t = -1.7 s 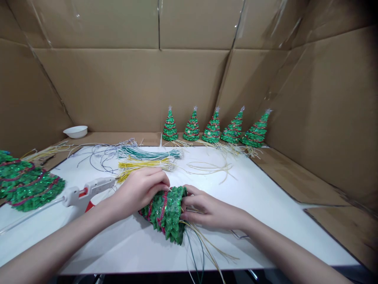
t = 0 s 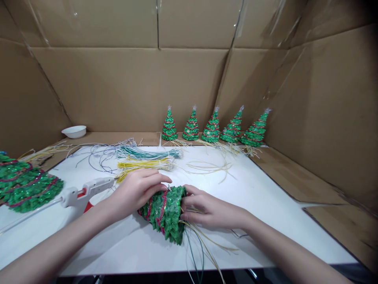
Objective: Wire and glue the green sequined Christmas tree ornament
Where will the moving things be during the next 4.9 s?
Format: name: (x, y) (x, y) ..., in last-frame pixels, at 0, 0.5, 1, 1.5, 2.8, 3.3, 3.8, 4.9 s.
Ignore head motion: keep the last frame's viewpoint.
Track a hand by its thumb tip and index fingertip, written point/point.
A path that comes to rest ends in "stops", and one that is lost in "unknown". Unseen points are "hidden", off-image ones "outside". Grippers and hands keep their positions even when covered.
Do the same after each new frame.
left hand: (164, 183)/(170, 184) (165, 184)/(168, 188) (167, 185)/(167, 190) (166, 184)/(168, 189) (168, 185)/(165, 192) stops

